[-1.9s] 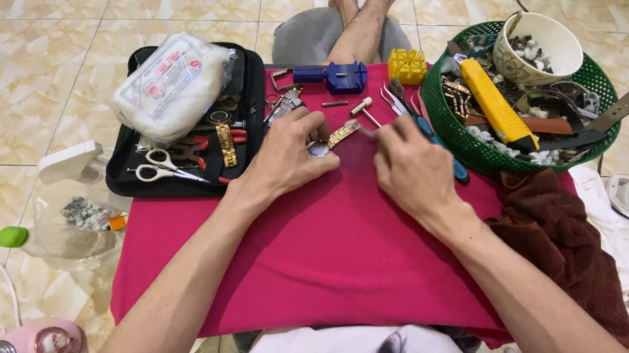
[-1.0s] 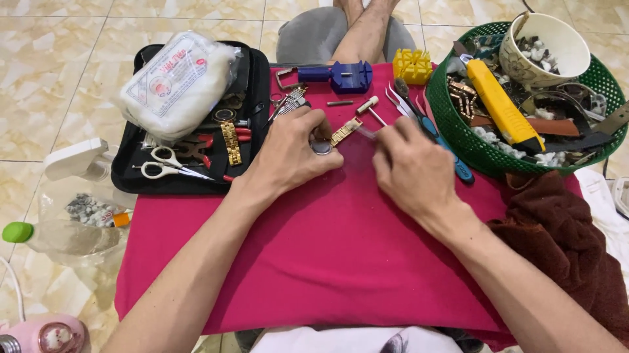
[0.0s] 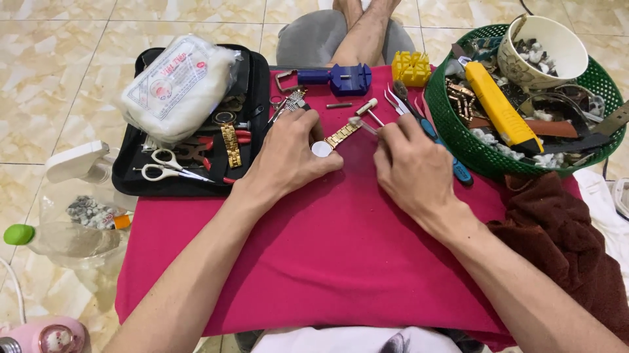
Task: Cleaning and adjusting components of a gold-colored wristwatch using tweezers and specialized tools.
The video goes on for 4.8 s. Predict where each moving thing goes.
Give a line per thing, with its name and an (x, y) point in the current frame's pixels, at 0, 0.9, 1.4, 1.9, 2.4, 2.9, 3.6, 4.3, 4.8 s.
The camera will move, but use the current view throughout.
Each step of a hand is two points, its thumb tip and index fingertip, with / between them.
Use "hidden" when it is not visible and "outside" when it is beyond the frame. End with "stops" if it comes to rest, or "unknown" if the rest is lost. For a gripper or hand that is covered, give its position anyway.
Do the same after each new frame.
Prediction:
metal tweezers: (371, 130) (369, 128) (370, 128) (372, 131) (354, 148) (368, 132) (362, 140) (363, 138) (355, 142)
small cotton wad: (354, 121) (349, 116) (351, 117) (354, 120) (333, 139) (352, 122) (344, 130) (347, 128) (337, 134)
left hand: (338, 157)/(319, 142) (334, 151)/(329, 134) (336, 153)/(334, 136) (341, 146)/(326, 142) (337, 149)/(319, 140) (340, 154)/(318, 145) (339, 154)/(317, 145) (339, 152)/(320, 142) (333, 150)/(320, 138)
right hand: (383, 142)/(380, 138) (382, 141)/(376, 135) (381, 140)/(376, 133) (384, 143)/(380, 137) (365, 158)/(362, 151) (379, 145)/(374, 140) (371, 152)/(369, 148) (372, 151)/(371, 146) (366, 157)/(368, 154)

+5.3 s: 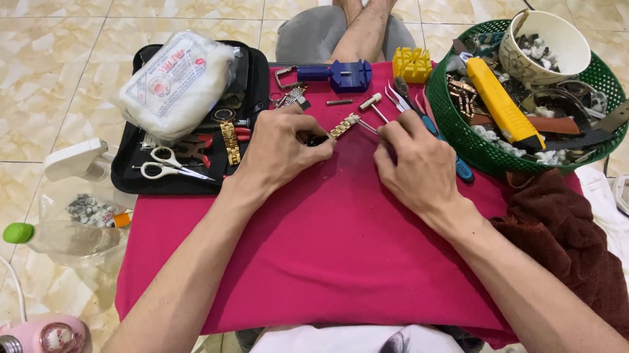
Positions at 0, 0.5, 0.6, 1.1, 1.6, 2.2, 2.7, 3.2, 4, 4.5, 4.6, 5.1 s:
metal tweezers: (371, 128) (367, 133) (371, 128) (366, 133) (363, 133) (372, 127) (366, 134) (357, 141) (377, 132) (367, 133) (369, 131) (371, 129)
small cotton wad: (353, 118) (350, 123) (354, 118) (351, 123) (344, 122) (353, 117) (348, 124) (339, 132) (359, 121) (350, 123) (352, 121) (355, 119)
left hand: (332, 140)/(325, 136) (333, 139)/(327, 134) (333, 139)/(327, 134) (339, 150)/(322, 132) (336, 152)/(318, 135) (337, 151)/(319, 138) (338, 149)/(318, 141) (338, 145)/(322, 140) (341, 149)/(320, 140) stops
right hand: (383, 141)/(382, 136) (378, 146)/(378, 141) (382, 141)/(383, 137) (379, 147)/(376, 142) (374, 145)/(369, 138) (381, 138)/(380, 133) (377, 145)/(373, 139) (371, 155)/(367, 150) (387, 145)/(389, 140) (379, 145)/(377, 143) (379, 144)/(379, 141) (383, 141)/(381, 137)

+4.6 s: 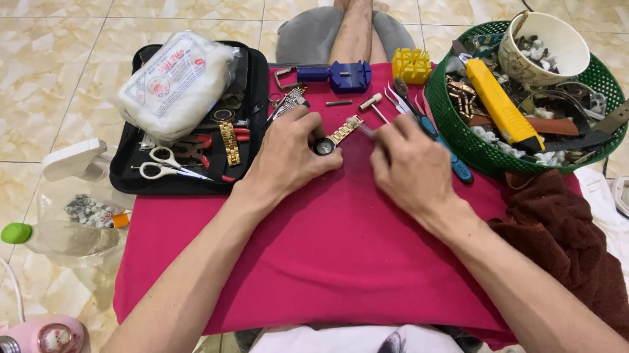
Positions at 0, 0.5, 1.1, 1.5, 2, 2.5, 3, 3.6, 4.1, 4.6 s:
metal tweezers: (369, 131) (371, 129) (357, 142) (363, 142) (360, 137) (361, 136) (376, 125) (358, 143) stops
small cotton wad: (352, 122) (355, 119) (337, 134) (341, 132) (341, 128) (343, 127) (360, 115) (337, 132) stops
left hand: (339, 150)/(320, 139) (339, 150)/(320, 136) (340, 148)/(325, 132) (340, 148)/(336, 130) (341, 147)/(326, 132) stops
right hand: (378, 144)/(379, 141) (383, 141)/(381, 137) (367, 152)/(365, 147) (369, 148)/(369, 142) (367, 146)/(367, 142) (368, 145)/(370, 143) (384, 134)/(385, 131) (369, 152)/(369, 149) (363, 149)/(365, 145) (362, 149)/(364, 147)

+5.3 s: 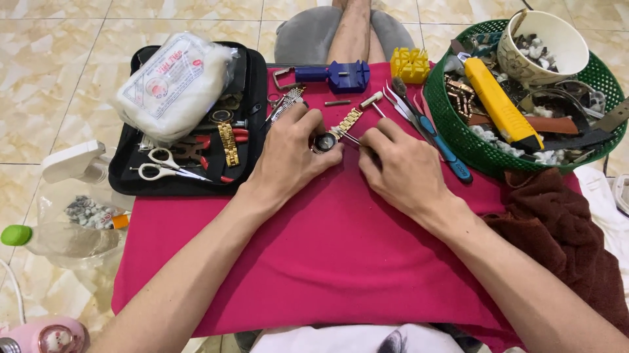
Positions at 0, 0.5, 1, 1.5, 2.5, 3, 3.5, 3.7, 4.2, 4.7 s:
gold wristwatch: (330, 138) (330, 139) (329, 139) (330, 156) (332, 132) (332, 130) (333, 133) stops
metal tweezers: (354, 139) (359, 135) (356, 136) (377, 119) (356, 135) (359, 137) (368, 133) (353, 135) (349, 141) (349, 146)
small cotton wad: (335, 129) (340, 126) (339, 127) (360, 107) (338, 123) (340, 125) (350, 120) (335, 125) (330, 133) (329, 138)
left hand: (342, 143)/(320, 135) (341, 144)/(318, 133) (342, 145)/(318, 136) (352, 151)/(325, 149) (346, 145)/(322, 130) (346, 138)/(323, 130) (346, 143)/(323, 129) (343, 147)/(324, 130) (330, 153)/(323, 129) (330, 155)/(315, 122)
right hand: (361, 147)/(366, 146) (368, 145)/(370, 143) (364, 146)/(367, 146) (386, 132)/(390, 128) (365, 141)/(364, 138) (366, 146)/(369, 143) (378, 142)/(378, 138) (360, 143)/(361, 139) (358, 150)/(359, 147) (357, 155)/(358, 151)

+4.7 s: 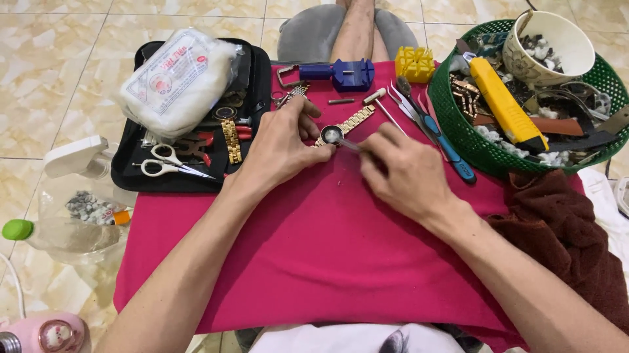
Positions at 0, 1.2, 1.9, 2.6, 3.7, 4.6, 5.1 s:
metal tweezers: (352, 145) (355, 140) (342, 146) (362, 139) (356, 144) (363, 133) (367, 129)
small cotton wad: (332, 136) (333, 130) (322, 144) (341, 134) (334, 141) (343, 128) (349, 121)
left hand: (333, 153)/(318, 120) (327, 151)/(330, 117) (326, 155)/(321, 121) (341, 152)/(329, 127) (336, 155)/(323, 119) (344, 151)/(322, 135) (336, 154)/(317, 135)
right hand: (360, 154)/(361, 150) (361, 146)/(363, 139) (350, 152)/(356, 151) (371, 144)/(375, 144) (365, 147)/(371, 147) (372, 141)/(375, 140) (376, 137)/(379, 138)

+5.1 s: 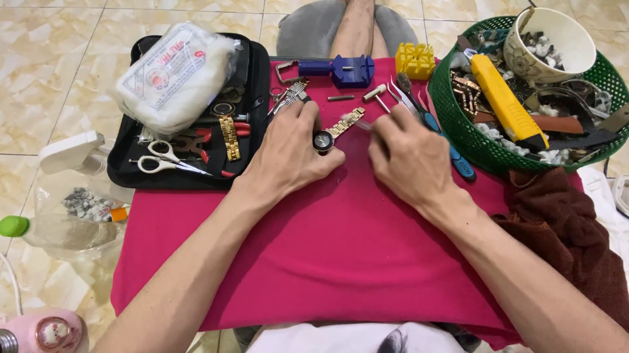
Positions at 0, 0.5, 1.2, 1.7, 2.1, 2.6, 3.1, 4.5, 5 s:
metal tweezers: (366, 126) (371, 122) (355, 135) (375, 126) (355, 138) (368, 128) (368, 126) (381, 116) (378, 118)
small cotton wad: (348, 118) (354, 113) (337, 128) (357, 116) (337, 131) (351, 118) (351, 117) (365, 106) (361, 109)
right hand: (375, 134)/(377, 135) (381, 132)/(384, 132) (366, 144)/(366, 143) (382, 131)/(385, 131) (365, 146)/(365, 144) (377, 137)/(381, 138) (379, 133)/(381, 133) (390, 127)/(392, 124) (388, 129)/(389, 126)

